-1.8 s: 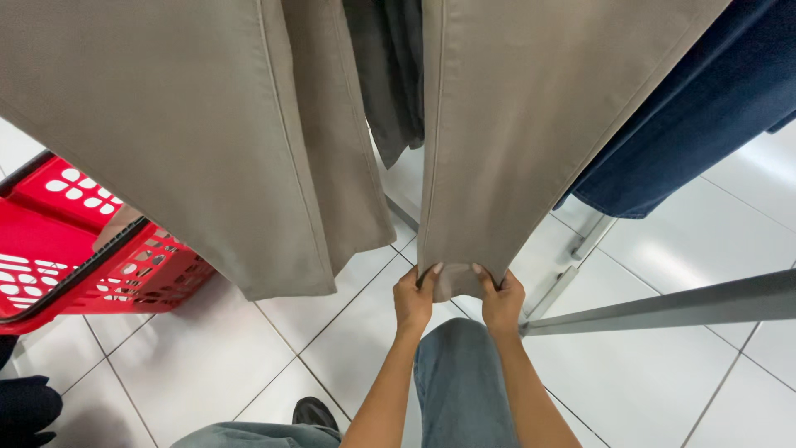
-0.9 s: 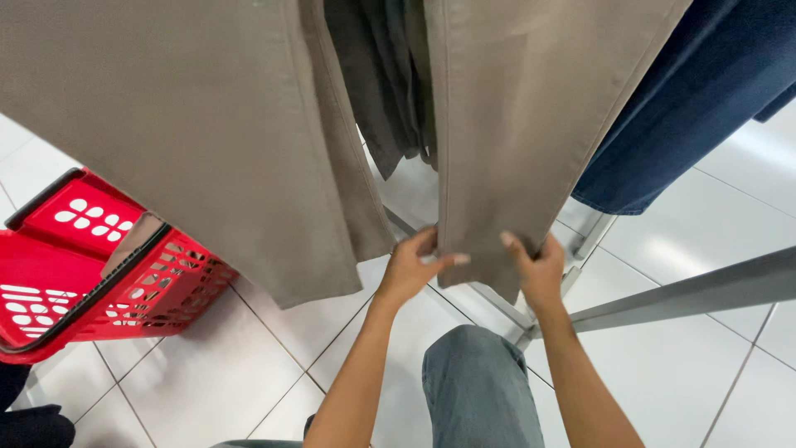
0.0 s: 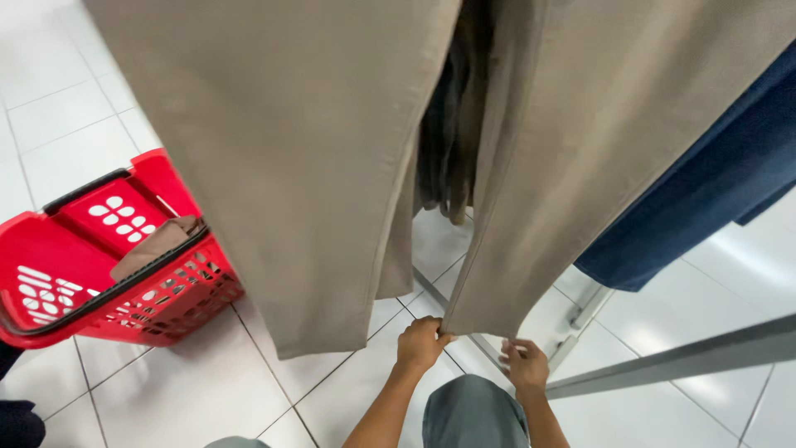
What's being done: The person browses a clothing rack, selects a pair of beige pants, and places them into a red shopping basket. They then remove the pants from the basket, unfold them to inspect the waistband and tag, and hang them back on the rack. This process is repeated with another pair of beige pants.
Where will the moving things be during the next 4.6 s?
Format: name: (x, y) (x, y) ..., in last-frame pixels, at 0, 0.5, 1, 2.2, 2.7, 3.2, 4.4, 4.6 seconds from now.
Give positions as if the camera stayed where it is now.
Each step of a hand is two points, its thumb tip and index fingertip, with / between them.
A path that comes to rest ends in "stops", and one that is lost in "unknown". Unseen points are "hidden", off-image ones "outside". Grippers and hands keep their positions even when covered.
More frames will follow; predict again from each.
left hand: (455, 336)/(443, 336) (405, 344)/(417, 317) (416, 359)/(424, 347) unknown
right hand: (505, 340)/(506, 349) (434, 280)/(446, 251) (426, 184)/(459, 193) unknown

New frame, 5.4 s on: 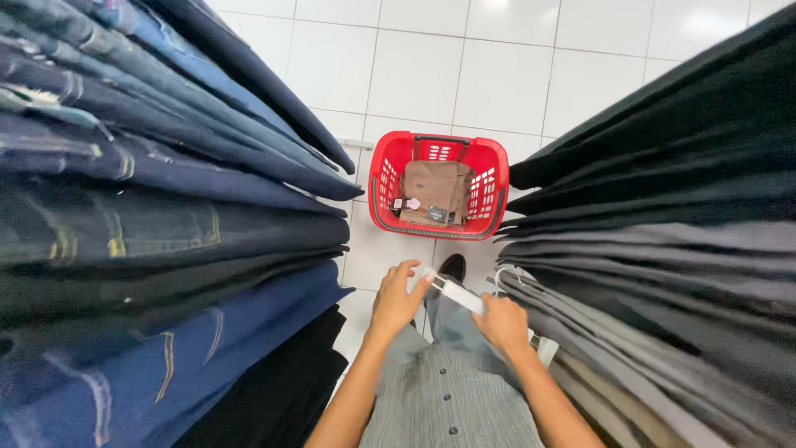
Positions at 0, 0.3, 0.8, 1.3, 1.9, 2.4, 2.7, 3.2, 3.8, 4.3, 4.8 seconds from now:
white clip hanger: (475, 304) (515, 267) (494, 259) (485, 238) (481, 234) (478, 213) (467, 184) (482, 161) (479, 176) (476, 203) (476, 214)
beige pants with black tag: (435, 189) (435, 189) (435, 189) (436, 189) (437, 191) (434, 177) (433, 173) (438, 155) (443, 155) (452, 171) (447, 167)
left hand: (429, 274)/(417, 266) (416, 251)/(409, 249) (421, 241)/(420, 237) (419, 218)/(426, 209) (418, 221)/(430, 211) (422, 199)/(432, 185) (432, 192)/(439, 181) (415, 176)/(396, 149) (425, 183)/(415, 171) (433, 186)/(423, 179) (432, 183)/(428, 186)
right hand: (473, 313)/(482, 303) (506, 274)/(514, 278) (482, 259)/(483, 265) (476, 235)/(478, 245) (474, 231)/(475, 241) (466, 214)/(472, 214) (451, 191)/(461, 173) (461, 166)/(471, 161) (463, 175)/(471, 170) (459, 199)/(465, 198) (458, 211)/(463, 210)

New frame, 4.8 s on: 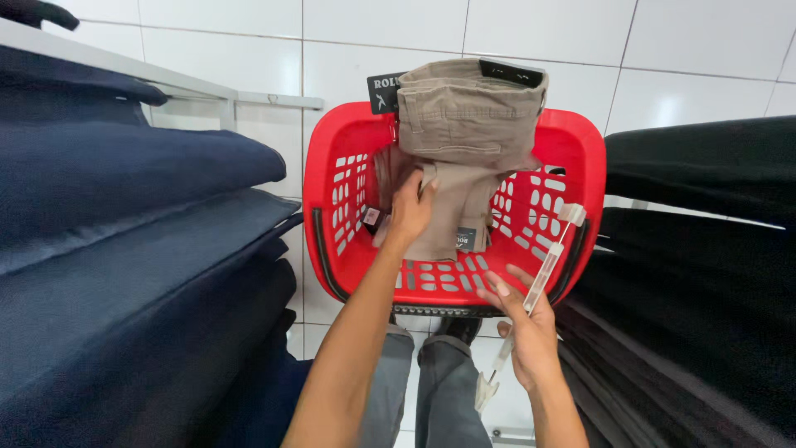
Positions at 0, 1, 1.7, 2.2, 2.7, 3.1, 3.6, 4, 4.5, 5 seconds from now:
white clip hanger: (537, 289) (551, 430) (516, 345) (503, 258) (476, 175) (530, 188) (735, 109) (593, 118) (580, 118) (459, 60)
beige pants with black tag: (463, 156) (459, 322) (445, 238) (443, 198) (422, 144) (457, 162) (501, 181) (454, 163) (448, 160) (450, 169)
left hand: (434, 184)/(426, 186) (445, 436)/(418, 394) (401, 312)/(392, 288) (434, 173)/(415, 138) (454, 166)/(461, 157) (429, 148)/(401, 119) (345, 113)/(343, 104) (353, 119)/(323, 91) (347, 131)/(308, 80) (349, 77)/(338, 65)
right hand: (499, 285)/(504, 270) (512, 429)/(527, 399) (487, 345)/(494, 330) (467, 252)/(473, 241) (441, 189)/(473, 168) (486, 200)/(513, 184) (672, 126)/(687, 111) (570, 131)/(595, 119) (554, 123)/(584, 120) (452, 50)/(458, 56)

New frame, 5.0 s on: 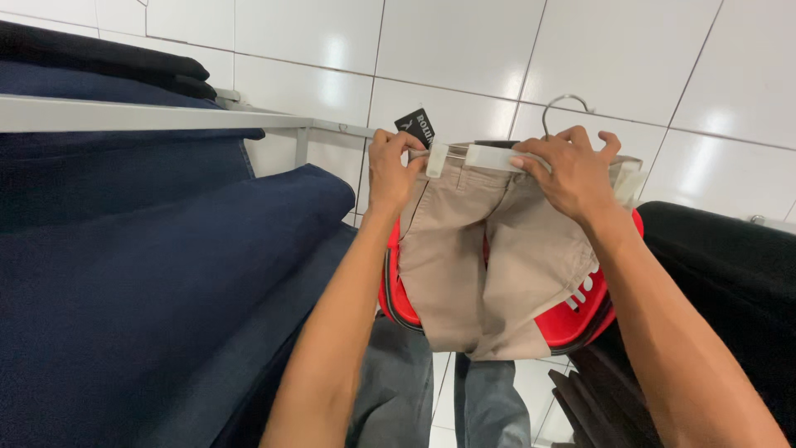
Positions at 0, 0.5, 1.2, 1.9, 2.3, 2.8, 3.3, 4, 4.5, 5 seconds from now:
white clip hanger: (522, 162) (518, 159) (524, 153) (525, 146) (524, 152) (523, 157) (517, 150) (517, 152) (521, 173) (528, 193)
beige pants with black tag: (504, 249) (505, 247) (496, 254) (488, 242) (485, 243) (487, 246) (489, 255) (507, 246) (514, 260) (558, 279)
left hand: (425, 158)/(418, 150) (418, 151)/(416, 136) (438, 179)/(424, 141) (419, 188)/(423, 162) (417, 186)/(403, 156) (416, 185)/(406, 155) (436, 179)/(426, 137) (433, 173)/(429, 141) (434, 181)/(432, 148) (655, 208)/(628, 189)
right hand: (518, 157)/(521, 154) (503, 154)/(506, 154) (448, 175)/(459, 142) (441, 162)/(441, 145) (435, 172)/(438, 157) (435, 172)/(434, 157) (435, 169)/(433, 139) (616, 189)/(620, 188) (618, 199)/(614, 192) (620, 222)/(622, 210)

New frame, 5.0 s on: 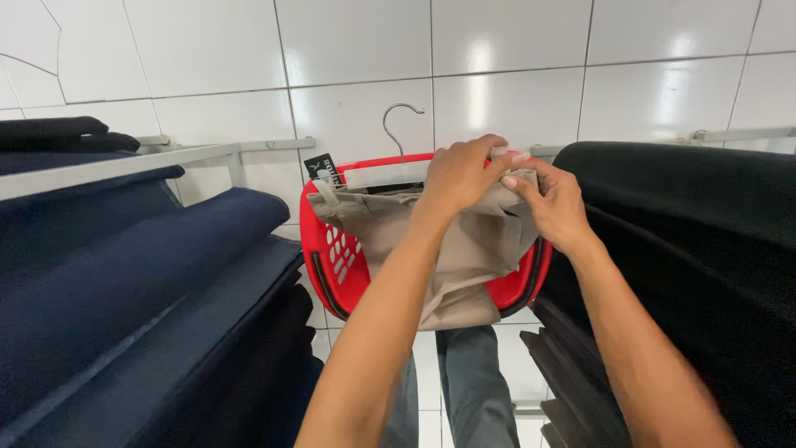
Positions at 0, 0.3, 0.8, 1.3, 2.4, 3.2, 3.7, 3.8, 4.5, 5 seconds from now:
white clip hanger: (410, 173) (402, 194) (406, 189) (413, 190) (433, 192) (493, 378) outside outside outside outside
beige pants with black tag: (463, 249) (469, 256) (475, 261) (471, 263) (442, 289) outside outside outside outside outside
left hand: (522, 159)/(506, 145) (508, 163)/(503, 151) (523, 182)/(519, 171) (521, 196)/(520, 179) (357, 268)/(303, 205) outside outside outside outside outside
right hand: (505, 179)/(508, 167) (512, 196)/(516, 189) (528, 199)/(522, 197) (532, 201)/(529, 204) (543, 247)/(541, 235) outside outside outside outside outside

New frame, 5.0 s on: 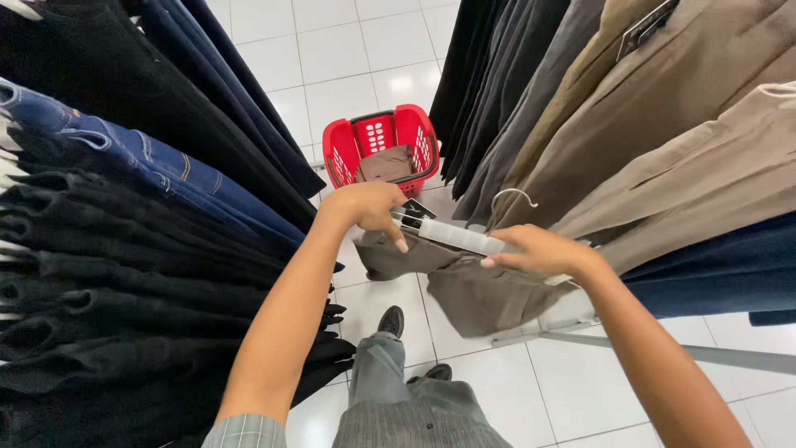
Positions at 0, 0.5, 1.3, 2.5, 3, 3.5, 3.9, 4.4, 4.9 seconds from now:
white clip hanger: (470, 240) (481, 231) (566, 257) outside outside outside stops
beige pants with black tag: (473, 284) (464, 272) (539, 283) (771, 213) (746, 212) (716, 226) (737, 212) (717, 205) (726, 214)
left hand: (401, 253)/(388, 223) (417, 194)/(421, 149) (533, 253)/(538, 240) outside outside (639, 260)/(610, 234) (593, 252)/(591, 240) (542, 222)/(550, 218) (539, 244)/(545, 240)
right hand: (491, 266)/(479, 245) (500, 259)/(495, 244) (601, 276)/(586, 260) outside outside (708, 247)/(686, 239) (646, 242)/(651, 225) (649, 255)/(639, 256) (621, 272)/(624, 269)

